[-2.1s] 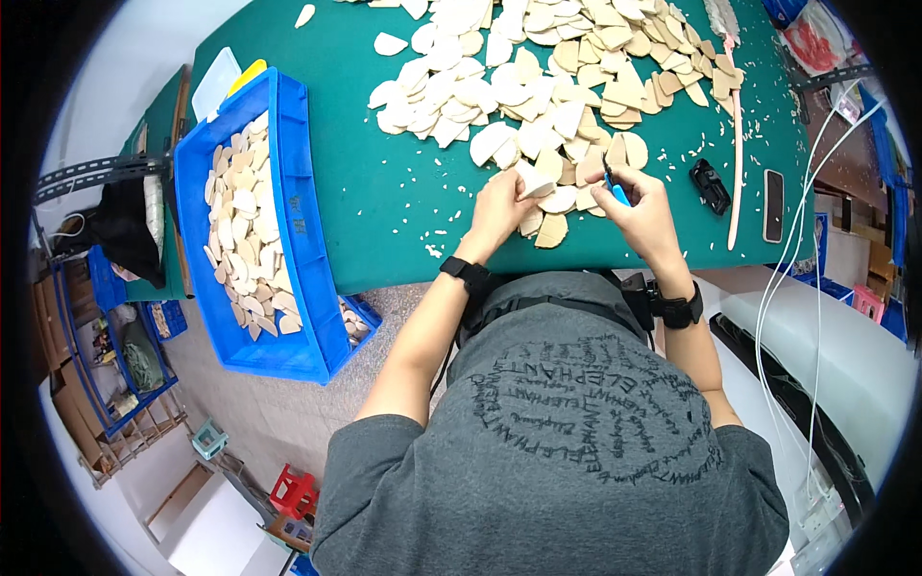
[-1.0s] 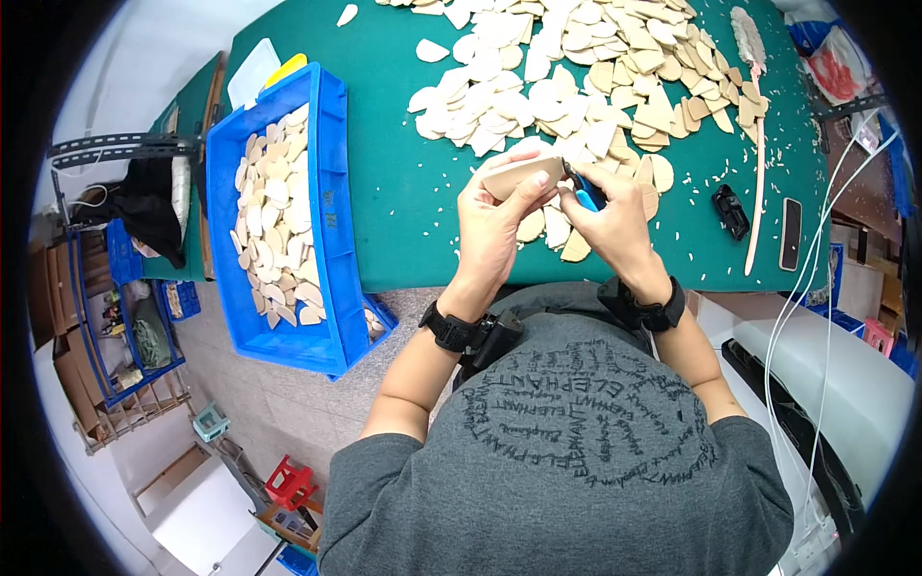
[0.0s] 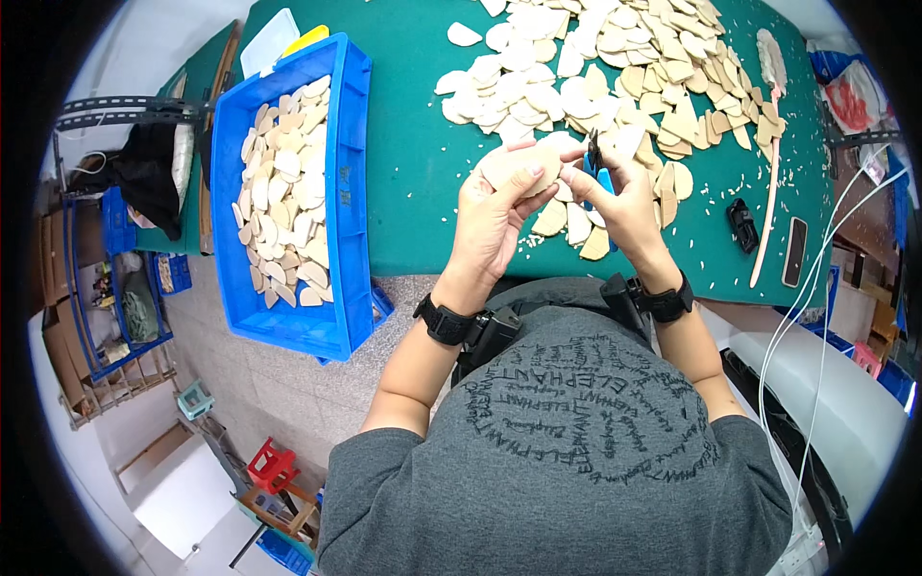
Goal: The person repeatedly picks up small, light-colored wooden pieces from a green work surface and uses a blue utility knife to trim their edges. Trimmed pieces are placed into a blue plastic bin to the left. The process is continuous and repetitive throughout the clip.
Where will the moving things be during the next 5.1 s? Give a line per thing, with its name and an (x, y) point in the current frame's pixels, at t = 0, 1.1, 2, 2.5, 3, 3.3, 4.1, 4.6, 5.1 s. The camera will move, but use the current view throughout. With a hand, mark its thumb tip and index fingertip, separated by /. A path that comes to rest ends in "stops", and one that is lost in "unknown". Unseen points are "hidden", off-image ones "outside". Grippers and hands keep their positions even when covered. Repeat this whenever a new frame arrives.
blue-handled cutters: (599, 170) (628, 191) (597, 199) (592, 200) (644, 185) (657, 199) (606, 198) (596, 208) (580, 207)
half-round wooden piece: hidden hidden hidden hidden (567, 168) (571, 173) (546, 177) (537, 186) (530, 188)
left hand: (534, 166)/(528, 140) (536, 159)/(549, 165) (552, 189)/(555, 157) (546, 190)/(549, 161) (386, 142)/(360, 147) (561, 182)/(566, 156) (513, 156)/(545, 143) (532, 176)/(511, 134) (523, 170)/(500, 140)
right hand: (564, 174)/(563, 161) (601, 192)/(600, 184) (576, 201)/(577, 180) (578, 202)/(572, 193) (621, 186)/(615, 179) (635, 198)/(633, 191) (583, 199)/(583, 192) (575, 212)/(573, 202) (558, 213)/(556, 201)

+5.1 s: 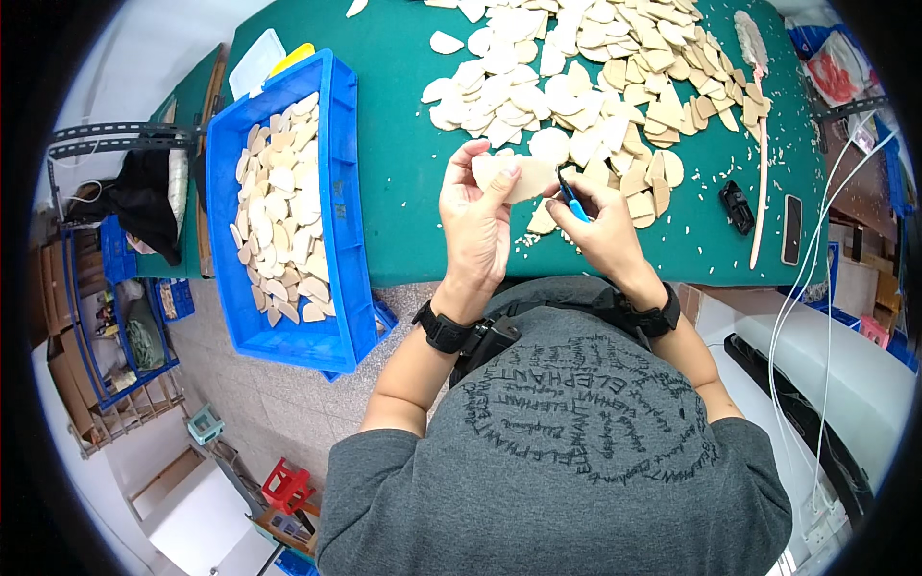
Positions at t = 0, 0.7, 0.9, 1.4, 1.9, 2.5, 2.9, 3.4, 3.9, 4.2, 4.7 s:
blue-handled cutters: (572, 200) (573, 194) (576, 192) (609, 179) (644, 202) (603, 195) (599, 196) (595, 195) (627, 179) (631, 181) (620, 189)
half-round wooden piece: (514, 177) (517, 186) (520, 186) (361, 159) hidden hidden hidden hidden hidden hidden hidden
half-round wooden piece: hidden hidden hidden (559, 184) (564, 180) (556, 187) (546, 191) (543, 193) (491, 174) hidden hidden
left hand: (511, 167)/(487, 140) (523, 171)/(517, 152) (524, 172)/(519, 152) (342, 170)/(350, 150) (562, 188)/(548, 165) (562, 179)/(561, 172) (555, 186)/(551, 170) (552, 192)/(548, 173) (479, 161)/(483, 157) (390, 159)/(370, 153) (537, 200)/(530, 183)
right hand: (550, 208)/(548, 197) (554, 201)/(553, 190) (557, 199)/(556, 190) (585, 178)/(582, 176) (638, 181)/(620, 192) (581, 202)/(583, 178) (580, 204)/(585, 180) (579, 200)/(580, 181) (609, 180)/(606, 171) (612, 184)/(608, 178) (606, 199)/(603, 189)

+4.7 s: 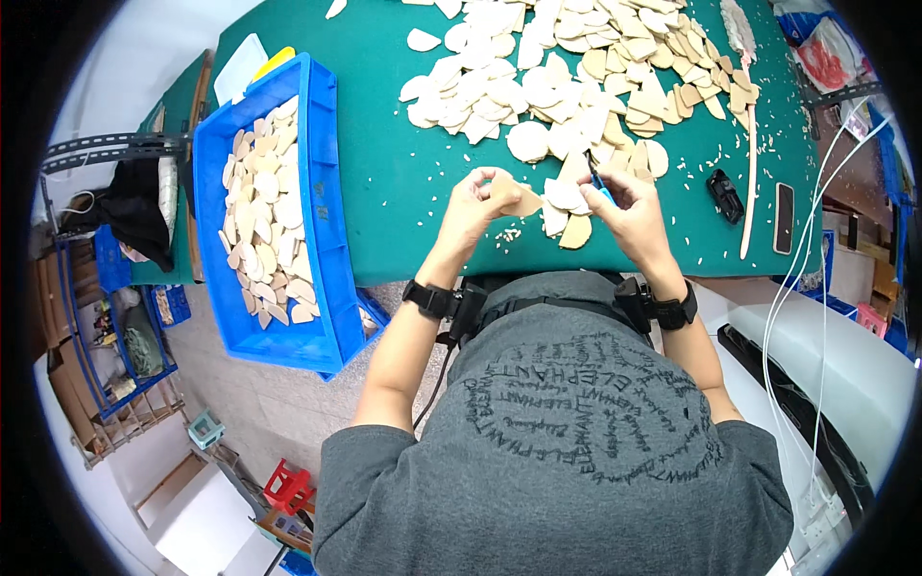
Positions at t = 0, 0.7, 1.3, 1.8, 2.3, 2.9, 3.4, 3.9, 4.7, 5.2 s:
blue-handled cutters: (598, 181) (564, 183) (569, 168) (638, 167) (597, 193) (564, 183) (566, 183) (566, 181) (625, 160) (629, 183)
half-round wooden piece: (516, 199) (498, 178) (475, 177) hidden hidden hidden hidden hidden hidden hidden
half-round wooden piece: hidden hidden (554, 219) (554, 219) (532, 180) (504, 184) (504, 184) (504, 184) hidden hidden
left hand: (515, 194)/(508, 177) (499, 178)/(485, 152) (472, 176)/(463, 156) (555, 189)/(546, 163) (541, 182)/(542, 167) (521, 185)/(521, 164) (521, 186)/(519, 165) (524, 189)/(520, 167) (296, 179)/(312, 167) (514, 149)/(506, 126)
right hand: (582, 192)/(581, 181) (544, 190)/(548, 167) (548, 172)/(546, 160) (616, 166)/(613, 158) (577, 197)/(583, 177) (544, 193)/(549, 166) (546, 192)/(547, 163) (550, 191)/(550, 162) (605, 165)/(604, 153) (611, 186)/(611, 171)

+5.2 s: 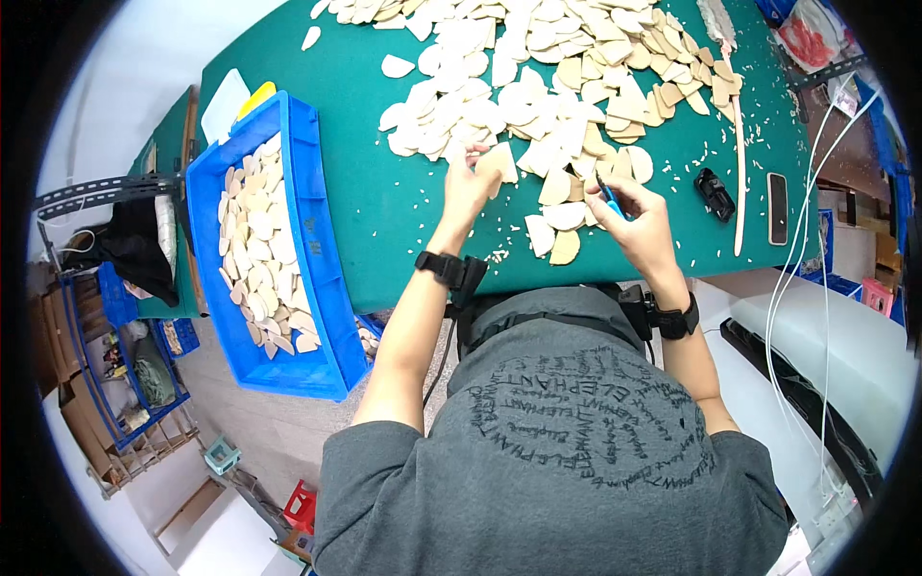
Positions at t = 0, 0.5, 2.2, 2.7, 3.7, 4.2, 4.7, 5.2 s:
blue-handled cutters: (609, 199) (549, 197) (547, 182) (605, 183) (545, 192) (539, 189) (532, 191) (584, 181)
half-round wooden piece: (497, 164) (458, 201) (418, 223) hidden hidden hidden hidden hidden
half-round wooden piece: hidden (491, 167) (491, 167) (491, 167) (477, 187) (472, 186) (464, 191) hidden
left hand: (496, 170)/(486, 148) (463, 187)/(458, 160) (439, 199)/(427, 175) (482, 165)/(460, 151) (471, 183)/(467, 163) (468, 185)/(463, 165) (458, 190)/(453, 170) (353, 164)/(349, 157)
right hand: (590, 204)/(591, 187) (529, 210)/(534, 186) (525, 187)/(522, 179) (583, 184)/(583, 177) (522, 197)/(530, 175) (519, 198)/(524, 181) (515, 196)/(520, 190) (564, 186)/(563, 176)

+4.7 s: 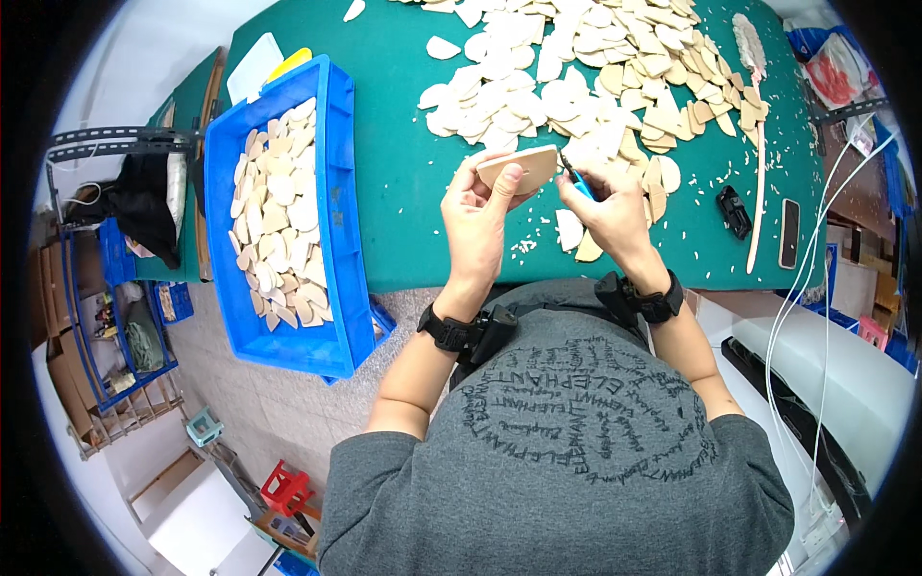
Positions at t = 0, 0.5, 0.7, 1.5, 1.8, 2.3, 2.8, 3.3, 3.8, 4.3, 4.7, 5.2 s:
blue-handled cutters: (578, 181) (624, 180) (643, 195) (593, 191) (582, 192) (573, 202) (573, 202) (596, 187) (624, 192) (594, 197) (579, 197) (580, 199)
half-round wooden piece: hidden hidden hidden (511, 170) (523, 196) (522, 208) (522, 206) (374, 188) hidden hidden hidden hidden
half-round wooden piece: hidden hidden hidden hidden hidden hidden hidden hidden (527, 154) (527, 176) (522, 197) (522, 198)
left hand: (512, 168)/(506, 150) (392, 135)/(386, 129) (544, 120)/(527, 87) (522, 175)/(522, 160) (530, 181)/(537, 186) (538, 198)/(540, 193) (541, 198)/(539, 196) (372, 175)/(385, 179) (556, 172)/(541, 152) (537, 180)/(534, 151) (540, 206)/(537, 174) (541, 203)/(543, 172)
right hand: (562, 184)/(565, 180) (606, 182)/(604, 173) (624, 193)/(626, 186) (579, 199)/(584, 184) (566, 202)/(571, 178) (560, 214)/(560, 192) (561, 211)/(560, 195) (578, 191)/(578, 188) (610, 198)/(608, 192) (577, 206)/(577, 191) (562, 211)/(562, 187) (564, 211)/(564, 191)

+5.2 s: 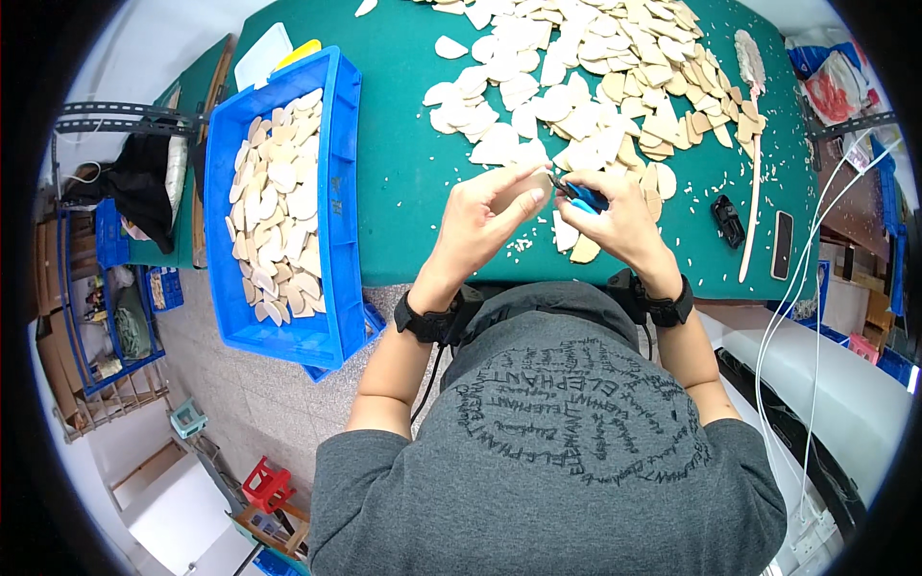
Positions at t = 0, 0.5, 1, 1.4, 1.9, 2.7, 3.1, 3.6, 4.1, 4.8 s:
blue-handled cutters: (578, 196) (576, 194) (568, 191) (597, 187) (610, 205) (569, 187) (569, 189) (598, 174) (603, 189) (579, 200)
half-round wooden piece: hidden hidden hidden (529, 156) (534, 152) (512, 184) (512, 182) hidden hidden hidden
left hand: (540, 197)/(543, 168) (542, 196)/(543, 165) (534, 196)/(535, 167) (298, 180)/(307, 174) (537, 157)/(531, 150) (529, 180)/(520, 164) (528, 178)/(520, 165) (273, 183)/(253, 187) (518, 203)/(509, 176) (521, 189)/(521, 176)
right hand: (562, 206)/(562, 187) (561, 201)/(562, 187) (557, 199)/(558, 191) (582, 192)/(583, 188) (593, 209)/(597, 199) (554, 196)/(557, 178) (557, 196)/(558, 182) (579, 181)/(581, 172) (589, 196)/(593, 188) (563, 208)/(566, 199)

